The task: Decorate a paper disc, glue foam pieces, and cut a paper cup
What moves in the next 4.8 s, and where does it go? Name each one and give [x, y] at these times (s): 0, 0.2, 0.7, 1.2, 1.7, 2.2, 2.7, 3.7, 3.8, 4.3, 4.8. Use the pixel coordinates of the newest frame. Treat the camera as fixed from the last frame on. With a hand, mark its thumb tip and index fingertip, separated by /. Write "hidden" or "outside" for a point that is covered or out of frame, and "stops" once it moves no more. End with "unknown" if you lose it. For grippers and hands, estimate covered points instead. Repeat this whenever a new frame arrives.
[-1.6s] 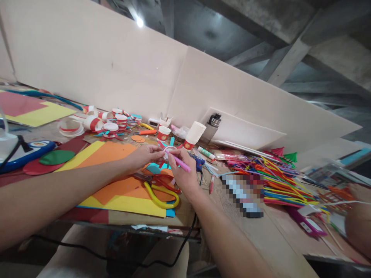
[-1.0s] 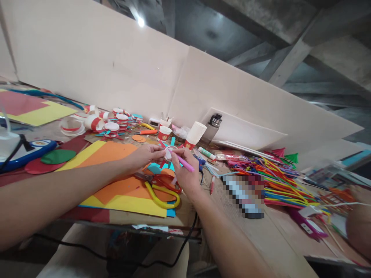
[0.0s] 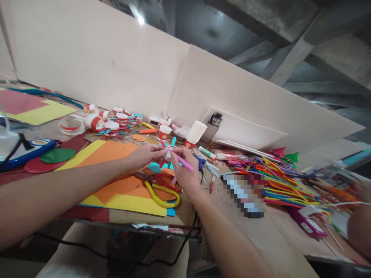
pink marker pen: [182, 161] [181, 161] [184, 161] [183, 161] [183, 161] [182, 161] [189, 162] [186, 155] stops
left hand: [169, 152]/[170, 157] [170, 152]/[170, 158] [169, 152]/[171, 157] [169, 153]/[171, 157] [169, 152]/[171, 156] [168, 152]/[171, 156] [168, 150]/[169, 153] [167, 149]/[170, 150] [167, 149]/[170, 150] [167, 150]/[167, 150] [167, 150]/[166, 151]
right hand: [172, 153]/[171, 153] [172, 154]/[171, 153] [172, 154]/[171, 153] [172, 154]/[171, 153] [172, 154]/[171, 153] [172, 154]/[171, 153] [178, 151]/[176, 151] [177, 150]/[180, 148] stops

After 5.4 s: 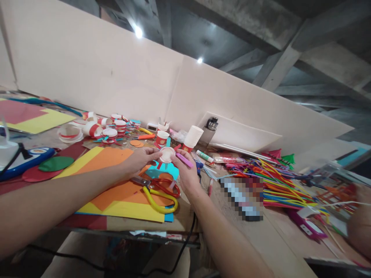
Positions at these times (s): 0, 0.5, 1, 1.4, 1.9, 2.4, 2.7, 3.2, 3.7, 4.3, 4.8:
pink marker pen: [183, 159] [183, 158] [183, 159] [182, 159] [190, 159] [192, 158] [190, 159] [184, 162] [190, 160] [178, 164] [180, 165]
white paper disc with red and turquoise strips: [167, 155] [167, 155] [166, 154] [165, 154] [163, 153] [151, 136] [156, 142] [164, 154] [160, 148] [164, 155] [166, 155]
left hand: [163, 153]/[164, 156] [163, 153]/[162, 153] [164, 153]/[165, 154] [163, 152]/[164, 154] [162, 150]/[163, 154] [148, 133]/[149, 135] [153, 140]/[154, 142] [162, 151]/[162, 156] [157, 144]/[159, 148] [162, 152]/[166, 156] [163, 153]/[167, 156]
right hand: [173, 156]/[176, 152] [173, 156]/[175, 152] [172, 156]/[176, 152] [172, 156]/[175, 152] [182, 152]/[182, 152] [184, 150]/[182, 152] [182, 151]/[180, 151] [175, 154]/[174, 154] [181, 152]/[179, 152] [168, 159]/[168, 157] [170, 159]/[171, 155]

